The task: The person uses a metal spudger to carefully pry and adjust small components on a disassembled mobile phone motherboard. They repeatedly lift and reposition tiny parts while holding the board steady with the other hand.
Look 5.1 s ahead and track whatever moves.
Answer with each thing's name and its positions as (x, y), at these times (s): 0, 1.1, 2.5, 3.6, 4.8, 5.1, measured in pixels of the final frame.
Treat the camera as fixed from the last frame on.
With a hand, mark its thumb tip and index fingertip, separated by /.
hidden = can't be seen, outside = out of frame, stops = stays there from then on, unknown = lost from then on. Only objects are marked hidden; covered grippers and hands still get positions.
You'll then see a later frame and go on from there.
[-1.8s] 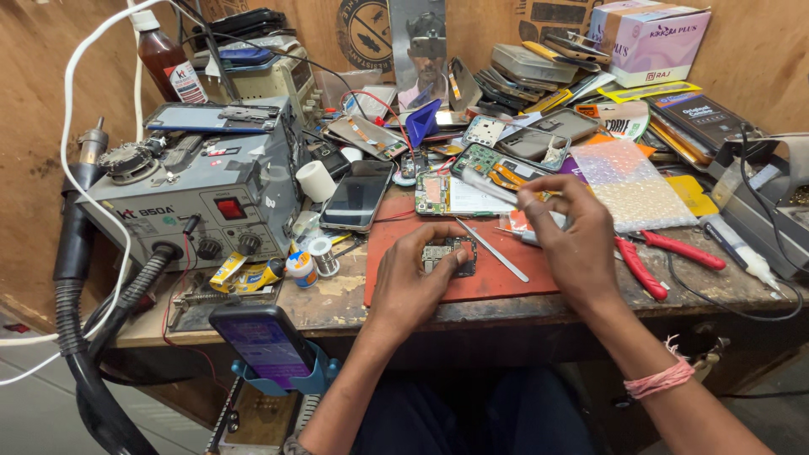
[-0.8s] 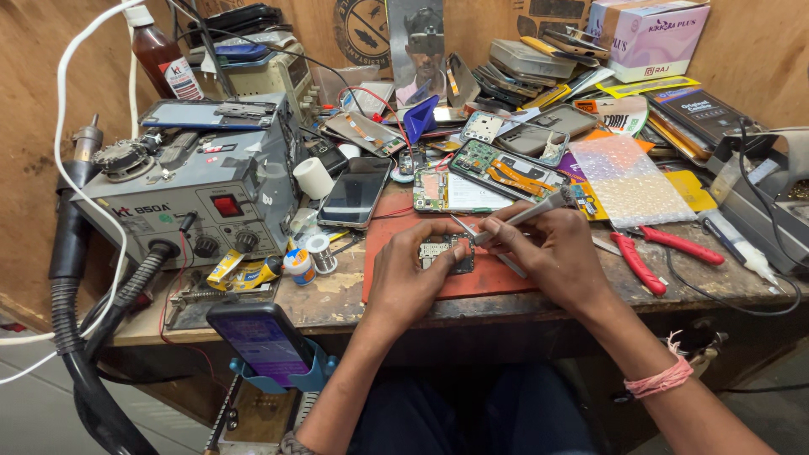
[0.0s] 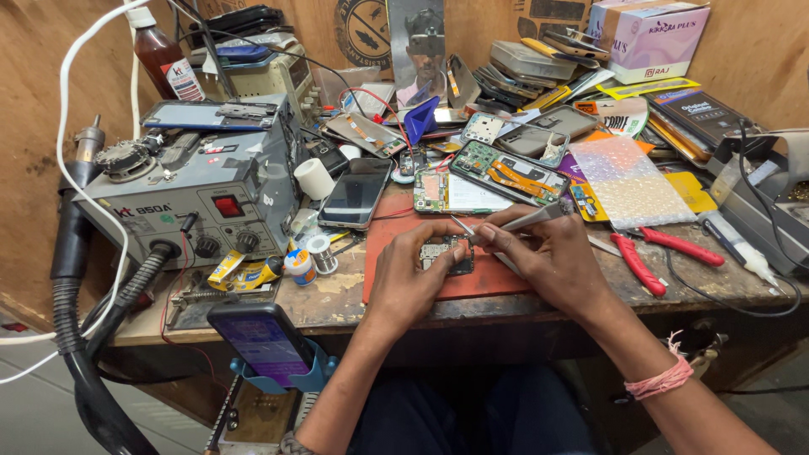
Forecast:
right hand: (489, 231)/(482, 224) (490, 240)/(482, 243) (489, 220)/(490, 222) (480, 242)/(485, 237) (477, 243)/(478, 238) (477, 237)/(478, 230)

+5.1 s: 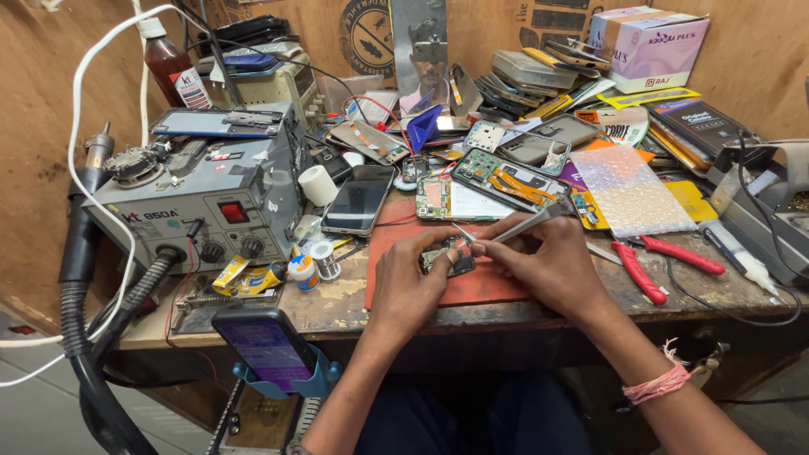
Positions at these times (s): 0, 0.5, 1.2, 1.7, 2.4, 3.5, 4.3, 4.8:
right hand: (481, 244)/(481, 237) (484, 234)/(476, 225) (481, 243)/(469, 227) (493, 227)/(488, 218) (485, 245)/(478, 236) (481, 255)/(474, 248) (480, 259)/(478, 252) (487, 246)/(487, 241)

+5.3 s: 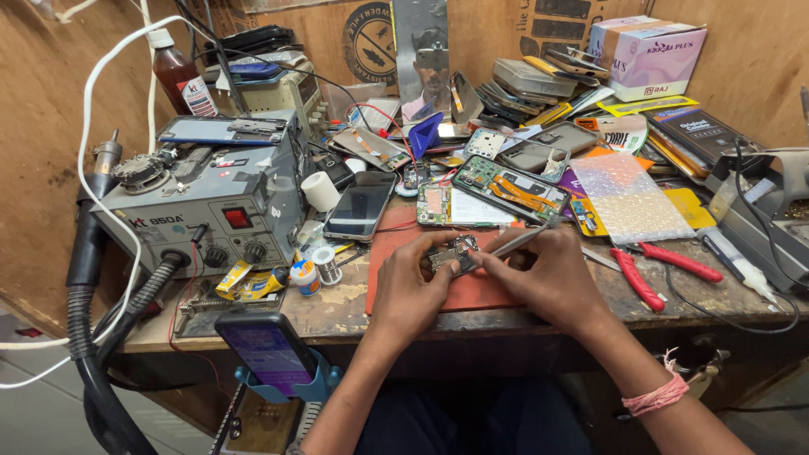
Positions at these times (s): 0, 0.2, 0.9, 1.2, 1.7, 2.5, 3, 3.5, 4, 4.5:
metal spudger: (518, 241) (522, 241) (513, 247) (521, 241) (527, 234) (517, 239) (518, 238) (526, 229) (526, 229) (532, 225)
right hand: (484, 257)/(485, 254) (485, 254)/(491, 255) (479, 263)/(479, 255) (487, 253)/(485, 245) (485, 245)/(490, 239) (477, 265)/(478, 257) (478, 261)/(478, 250) (484, 242)/(484, 234) (484, 248)/(483, 242) (494, 236)/(491, 227)

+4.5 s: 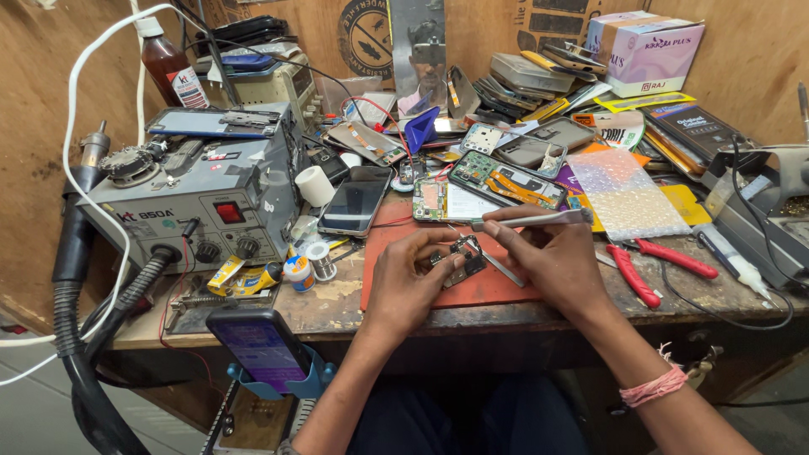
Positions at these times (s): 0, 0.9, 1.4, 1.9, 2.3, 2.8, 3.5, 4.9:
metal spudger: (531, 220) (524, 229) (525, 232) (526, 227) (527, 230) (534, 222) (520, 239) (511, 250)
right hand: (492, 231)/(489, 222) (482, 243)/(475, 232) (483, 246)/(476, 233) (483, 240)/(481, 230) (480, 242)/(477, 235) (494, 230)/(495, 222) (477, 259)/(476, 253) (471, 266)/(460, 248)

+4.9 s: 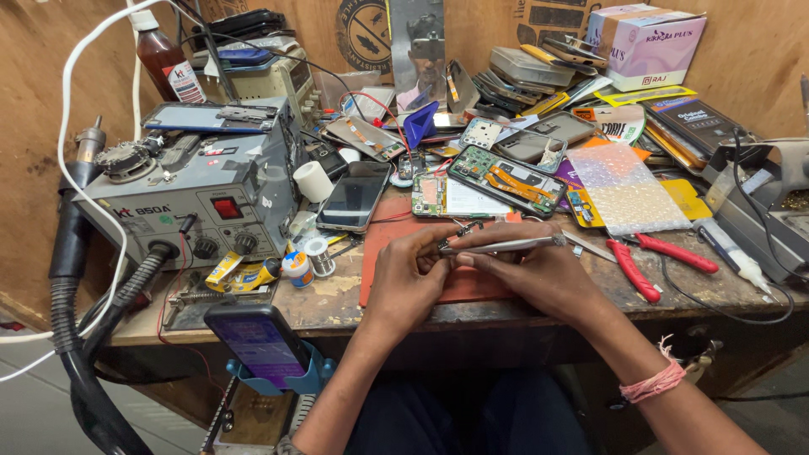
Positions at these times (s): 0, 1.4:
left hand: (453, 258)/(456, 225) (470, 247)/(466, 205)
right hand: (468, 261)/(458, 243) (476, 248)/(474, 237)

